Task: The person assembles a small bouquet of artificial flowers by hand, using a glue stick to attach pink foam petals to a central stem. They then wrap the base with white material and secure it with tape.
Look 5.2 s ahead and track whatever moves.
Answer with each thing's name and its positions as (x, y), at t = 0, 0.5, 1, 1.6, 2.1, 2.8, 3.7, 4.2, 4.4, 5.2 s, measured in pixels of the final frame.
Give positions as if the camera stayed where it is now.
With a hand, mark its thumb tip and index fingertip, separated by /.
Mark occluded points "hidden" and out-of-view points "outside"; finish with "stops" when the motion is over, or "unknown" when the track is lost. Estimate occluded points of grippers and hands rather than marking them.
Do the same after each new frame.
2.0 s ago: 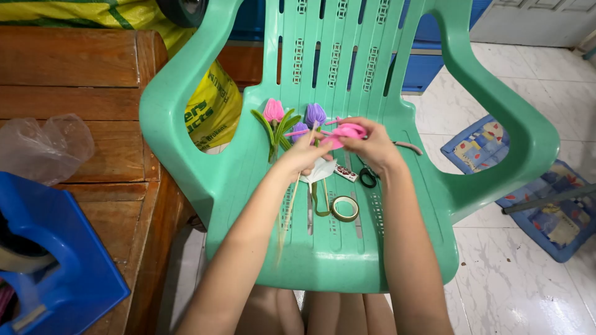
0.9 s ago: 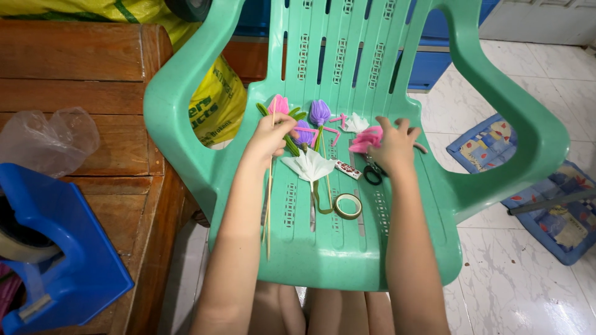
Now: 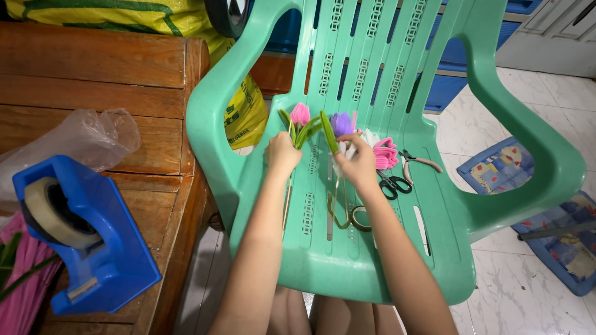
bare wooden skewer: (288, 194) (292, 192) (294, 198) (312, 271) (290, 214) (314, 200) hidden hidden hidden hidden
pink tulip with green leaves on a stick: (298, 133) (313, 123) (304, 138) (311, 298) (296, 196) (328, 120) (311, 113) (327, 100) (321, 94) (322, 78)
purple tulip with leaves and white wrap: (343, 149) (331, 156) (322, 187) hidden hidden (371, 231) (330, 141) (307, 114) stops
small white wrapping piece: (370, 138) (370, 138) (370, 138) (370, 138) (370, 138) (370, 138) (370, 138) (369, 121) (367, 102) (324, 124)
left hand: (295, 152)/(290, 147) (313, 141)/(305, 137) (302, 144)/(295, 144) (326, 192)/(310, 183) (293, 184)/(303, 187) (328, 153)/(333, 151) (314, 143)/(321, 146) (328, 144)/(335, 147) (322, 136)/(330, 140) (325, 137)/(333, 139)
right hand: (337, 154)/(339, 142) (333, 146)/(338, 145) (304, 203)/(316, 205) (360, 222)/(357, 238) (325, 238)/(327, 253) (346, 190)/(346, 205) (334, 142)/(342, 160) (371, 126)/(374, 126) (371, 112)/(368, 110) (332, 130)/(328, 131)

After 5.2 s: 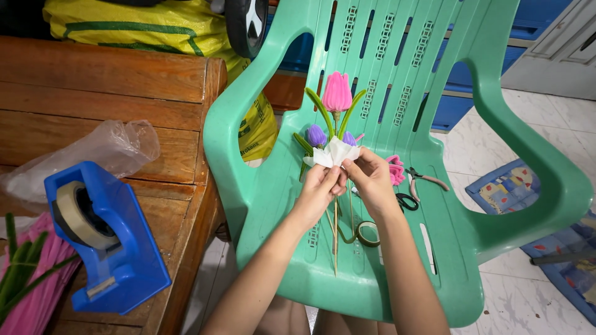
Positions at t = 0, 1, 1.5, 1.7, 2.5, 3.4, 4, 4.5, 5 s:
pink tulip with green leaves on a stick: (336, 121) (285, 135) outside outside hidden outside outside outside hidden
purple tulip with leaves and white wrap: (316, 144) (335, 165) (187, 159) outside outside outside outside outside hidden
small white wrapping piece: (335, 154) (281, 195) stops
left hand: (336, 166)/(345, 168) (310, 165)/(317, 159) (55, 267)/(58, 232) outside outside outside outside outside (164, 187)/(166, 189)
right hand: (344, 160)/(340, 161) (333, 184)/(338, 184) (262, 185)/(273, 192) (156, 233)/(170, 233) outside outside outside (132, 306)/(99, 289) (323, 178)/(314, 173)

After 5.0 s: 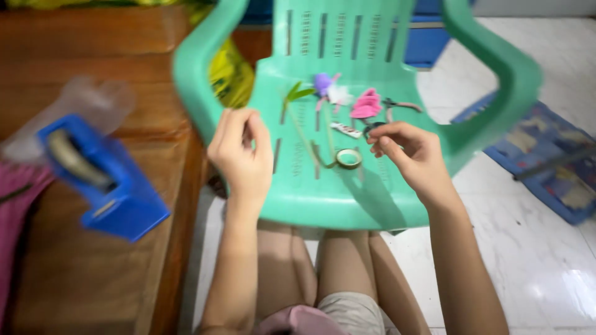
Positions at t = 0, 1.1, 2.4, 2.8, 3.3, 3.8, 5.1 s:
left hand: (254, 115)/(255, 117) (388, 145)/(380, 146) (396, 150)/(395, 145) (394, 126)/(397, 123) (376, 124)/(383, 119) (365, 142)/(367, 137) (339, 232)/(340, 224)
right hand: (380, 140)/(371, 135) (416, 148)/(416, 135) (430, 154)/(435, 145) (450, 127)/(448, 121) (461, 130)/(456, 129) (424, 163)/(422, 161) (456, 279)/(446, 275)

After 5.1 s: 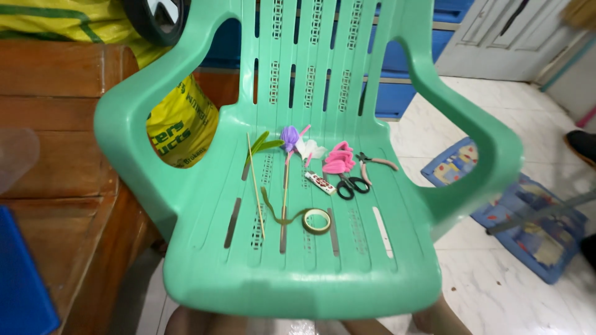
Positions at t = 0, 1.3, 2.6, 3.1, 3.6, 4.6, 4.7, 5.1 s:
bare wooden skewer: (256, 186) (256, 186) (256, 186) (256, 186) (278, 132) (262, 78) stops
green pipe-cleaner leaf pair: (264, 144) (264, 144) (264, 144) (281, 115) (294, 93) (287, 127) stops
white patterned lighter: (320, 182) (320, 182) (312, 118) (315, 119) (312, 119) (321, 121) (322, 119) (328, 112)
left hand: (282, 242)/(281, 233) (303, 93)/(295, 84) (267, 96)/(266, 99) (268, 119)/(270, 113) (284, 102)/(286, 92) (286, 120)/(290, 116) (285, 115)/(291, 112) (309, 135)/(315, 129)
right hand: (395, 253)/(386, 250) (302, 94)/(300, 95) (318, 131)/(316, 119) (314, 131)/(317, 125) (308, 130)/(311, 128) (322, 133)/(323, 128) (324, 131)/(324, 124) (325, 124)/(331, 120)

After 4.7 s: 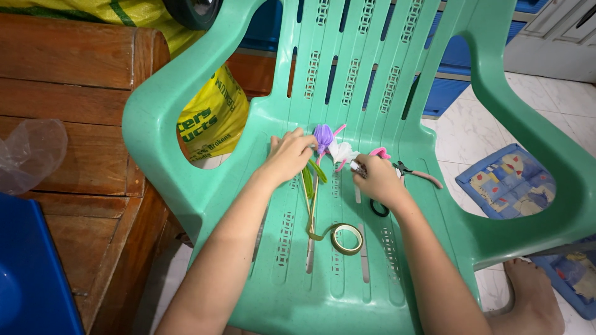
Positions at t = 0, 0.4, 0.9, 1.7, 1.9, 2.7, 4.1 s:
white patterned lighter: (358, 167) (366, 160) (369, 155) (380, 142) (365, 143) (354, 156) (351, 156)
left hand: (309, 151)/(316, 147) (336, 178)/(344, 172) (340, 189)/(344, 187) (334, 145)/(333, 138) (327, 137)/(328, 136) (334, 135)/(335, 145) (340, 140)/(336, 142)
right hand: (355, 175)/(356, 164) (358, 167)/(365, 161) (358, 159)/(360, 157) (370, 137)/(366, 148) (364, 139)/(357, 149) (364, 139)/(351, 165) (360, 143)/(349, 167)

